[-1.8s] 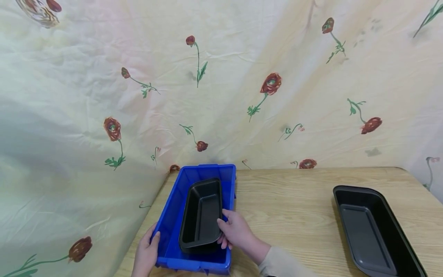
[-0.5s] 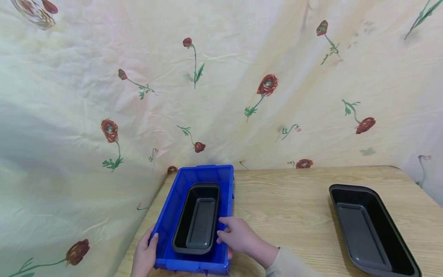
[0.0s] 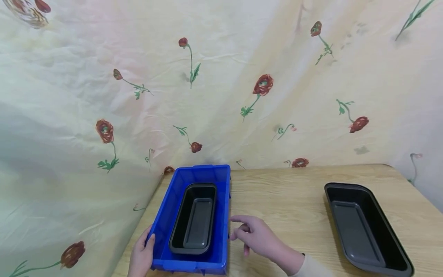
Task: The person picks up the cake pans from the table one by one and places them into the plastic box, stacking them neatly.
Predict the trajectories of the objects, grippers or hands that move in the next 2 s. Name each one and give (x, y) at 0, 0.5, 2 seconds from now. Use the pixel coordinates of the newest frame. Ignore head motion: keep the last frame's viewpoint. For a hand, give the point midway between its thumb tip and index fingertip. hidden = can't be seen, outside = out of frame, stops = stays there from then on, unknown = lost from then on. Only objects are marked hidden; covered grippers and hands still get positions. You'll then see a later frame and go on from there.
right hand: (239, 225) (260, 227) (325, 238)

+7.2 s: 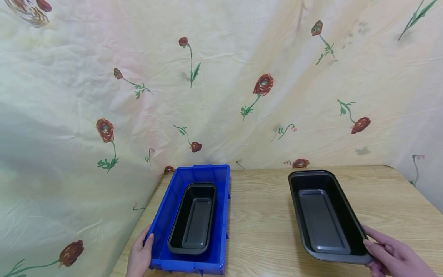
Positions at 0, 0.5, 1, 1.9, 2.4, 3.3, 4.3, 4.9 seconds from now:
black rectangular cake pan: (326, 215) (316, 210) (306, 208) (284, 206) (273, 205) (254, 204) (238, 203) (228, 204)
right hand: (371, 233) (358, 230) (341, 226) (324, 219) (313, 216) (287, 211) (269, 210) (259, 210)

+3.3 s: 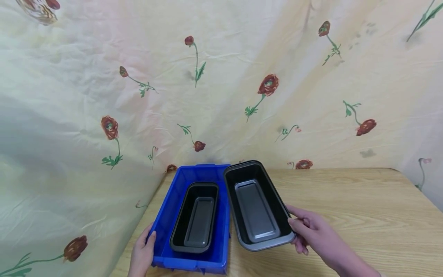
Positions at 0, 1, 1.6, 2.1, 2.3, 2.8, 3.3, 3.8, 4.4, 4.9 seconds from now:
black rectangular cake pan: (257, 205) (241, 203) (231, 204) (226, 205) (223, 206) (217, 207) (209, 209) (203, 209) (197, 210) (197, 213)
right hand: (291, 212) (272, 210) (262, 211) (254, 211) (251, 211) (244, 211) (236, 212) (228, 213) (220, 215) (219, 219)

